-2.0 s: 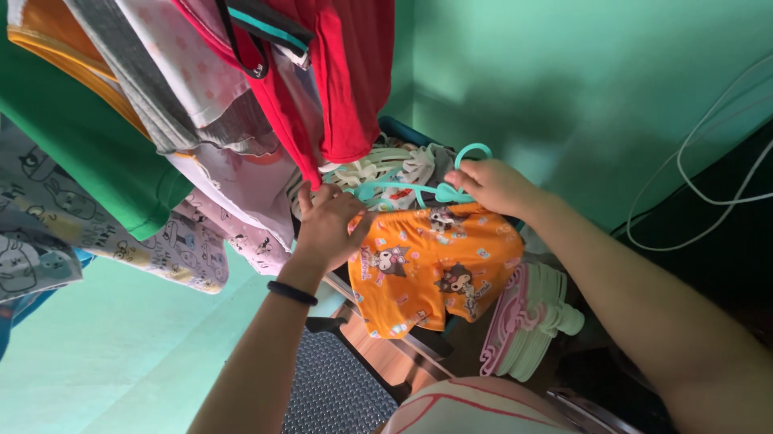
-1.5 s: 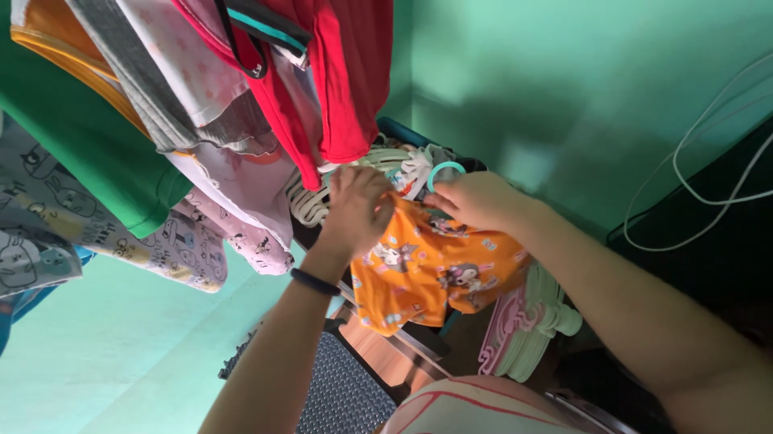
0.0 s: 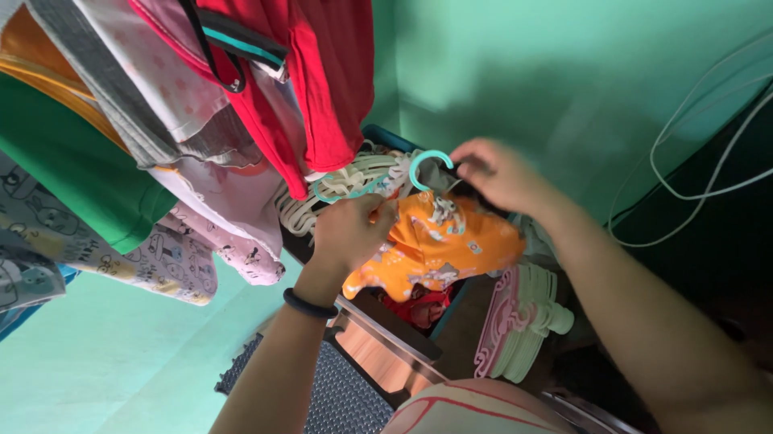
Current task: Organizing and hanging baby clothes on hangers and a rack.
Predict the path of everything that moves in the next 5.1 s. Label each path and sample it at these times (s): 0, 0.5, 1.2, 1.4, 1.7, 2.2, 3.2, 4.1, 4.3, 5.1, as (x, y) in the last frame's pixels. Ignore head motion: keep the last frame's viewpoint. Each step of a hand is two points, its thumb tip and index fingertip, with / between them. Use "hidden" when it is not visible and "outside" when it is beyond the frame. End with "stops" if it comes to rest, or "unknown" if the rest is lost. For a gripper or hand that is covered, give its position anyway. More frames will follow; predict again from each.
orange cartoon-print baby shorts: (435, 245) (416, 240) (423, 227) (435, 196) (430, 212) (422, 213) (402, 187) outside outside outside
teal plastic hanger: (422, 186) (419, 177) (420, 160) (443, 140) (457, 118) (414, 134) (348, 97) outside outside outside
left hand: (394, 207)/(385, 216) (408, 177)/(392, 170) (405, 190)/(398, 176) (380, 200)/(373, 185) (339, 204)/(345, 195) (414, 169)/(412, 141) (372, 131)/(365, 106) outside outside outside
right hand: (460, 168)/(455, 159) (432, 205)/(444, 209) (443, 195)/(451, 186) (468, 171)/(472, 171) (478, 149)/(478, 148) (447, 168)/(455, 161) (475, 174)/(491, 145) (355, 80)/outside outside outside

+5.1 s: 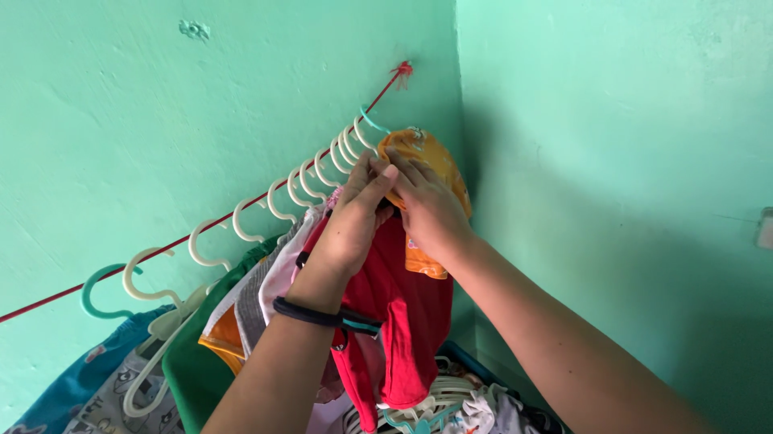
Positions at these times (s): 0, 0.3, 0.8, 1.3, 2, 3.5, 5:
orange cartoon-print baby shorts: (432, 169) (428, 172) (411, 219) (423, 306) stops
teal plastic hanger: (379, 127) (381, 134) (381, 154) (381, 154) hidden hidden hidden
white baby top with colorful print: (473, 417) (473, 417) (473, 417) (473, 417) (473, 417) (473, 417) outside
left hand: (386, 171)/(373, 152) (383, 193)/(368, 174) (414, 345)/(407, 351) (413, 338)/(417, 290) outside/(438, 416) outside outside
right hand: (401, 204)/(376, 156) (403, 246)/(391, 183) (430, 332)/(427, 319) (441, 316)/(449, 281) outside/(453, 410) outside outside

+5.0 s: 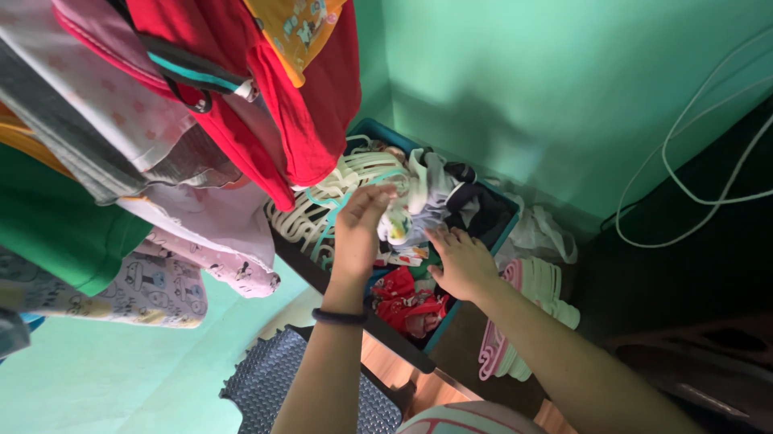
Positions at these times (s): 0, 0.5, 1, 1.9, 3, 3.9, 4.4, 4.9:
white baby top with colorful print: (401, 203) (361, 257) (407, 263) (399, 251) (413, 243) (398, 231) (394, 239) (392, 261)
left hand: (384, 200)/(394, 195) (331, 168)/(339, 119) (439, 164)/(401, 111) (404, 251)/(391, 248) (366, 244)/(345, 228) (342, 237)/(339, 229) (365, 217)/(362, 202) (344, 224)/(341, 201)
right hand: (432, 268)/(430, 227) (431, 270)/(431, 236) (439, 272)/(443, 257) (428, 261)/(421, 230) (493, 157)/(483, 153) (480, 232)/(483, 207) (405, 223)/(408, 206) (389, 216)/(383, 192)

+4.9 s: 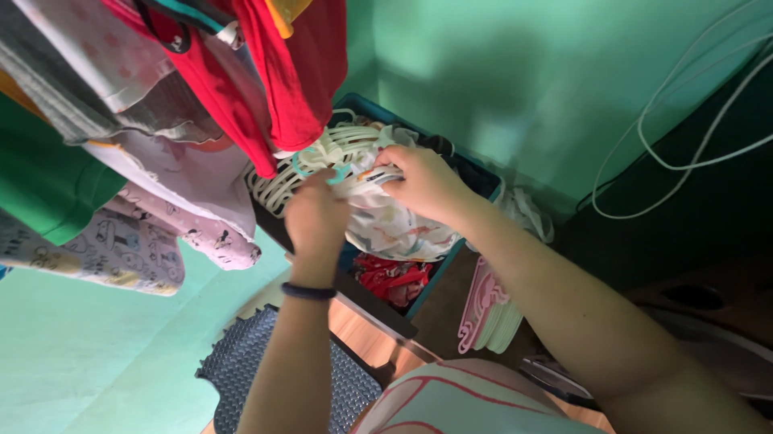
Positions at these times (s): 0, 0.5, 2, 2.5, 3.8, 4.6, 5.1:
white baby top with colorful print: (393, 217) (400, 212) (399, 254) (419, 230) (414, 237) (402, 238) (413, 227)
left hand: (338, 197)/(336, 175) (365, 187)/(359, 174) (397, 224)/(397, 209) (385, 211)/(398, 204) (404, 221)/(398, 219) (386, 216)/(377, 198) (376, 217)/(371, 206)
right hand: (385, 186)/(379, 163) (400, 172)/(387, 160) (406, 229)/(408, 218) (426, 177)/(417, 180) (407, 182)/(424, 205) (406, 213)/(409, 211) (422, 184)/(417, 188)

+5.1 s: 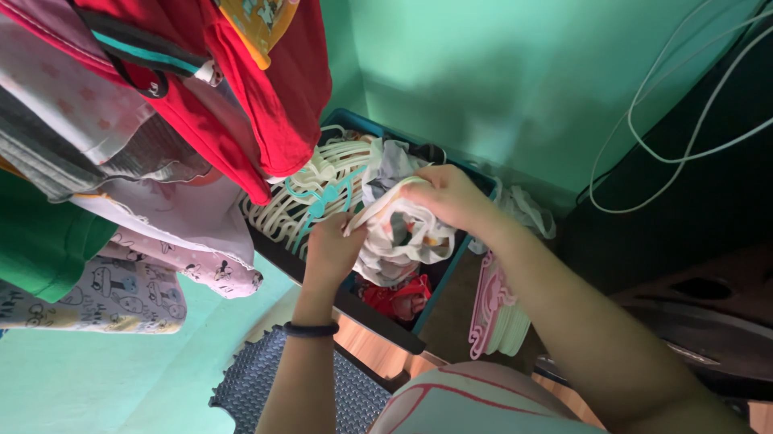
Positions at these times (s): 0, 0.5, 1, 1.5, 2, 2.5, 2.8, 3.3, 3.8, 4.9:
white baby top with colorful print: (401, 235) (411, 231) (409, 223) (412, 231) (397, 214) (399, 223) (396, 223) (390, 228) (395, 225) (397, 199)
left hand: (362, 229)/(357, 217) (381, 226)/(371, 209) (366, 215)/(362, 205) (382, 212)/(392, 205) (349, 226)/(358, 220) (344, 184)/(321, 172) (426, 275)/(419, 271) (411, 260)/(412, 254) (391, 291)/(385, 262) (340, 201)/(369, 176)
right hand: (405, 191)/(401, 196) (407, 204)/(393, 198) (401, 192)/(391, 192) (391, 218)/(394, 213) (409, 163)/(406, 167) (436, 177)/(444, 150) (431, 257)/(426, 230) (428, 215)/(429, 210) (437, 199)/(439, 200) (451, 146)/(441, 114)

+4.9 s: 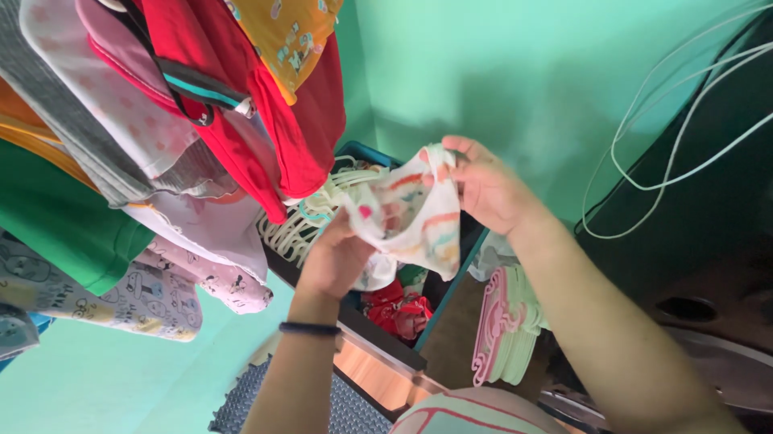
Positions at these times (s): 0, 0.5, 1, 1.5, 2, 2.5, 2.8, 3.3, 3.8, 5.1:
white baby top with colorful print: (405, 217) (398, 212) (403, 237) (366, 200) (368, 247) (379, 231) (367, 230) (380, 218) (377, 229) (395, 211)
left hand: (354, 216)/(379, 195) (365, 167)/(364, 149) (404, 183)/(398, 162) (286, 210)/(274, 194) (324, 211)/(357, 215) (327, 188)/(353, 194) (317, 192)/(327, 205) (358, 181)/(380, 186) (352, 176)/(372, 226) (382, 239)/(376, 226)
right hand: (454, 171)/(446, 143) (438, 163)/(421, 146) (383, 231)/(401, 138) (399, 205)/(402, 189) (352, 275)/(349, 246) (394, 220)/(378, 217) (368, 268)/(382, 219) (375, 236)/(370, 221) (370, 265)/(375, 244) (421, 186)/(406, 191)

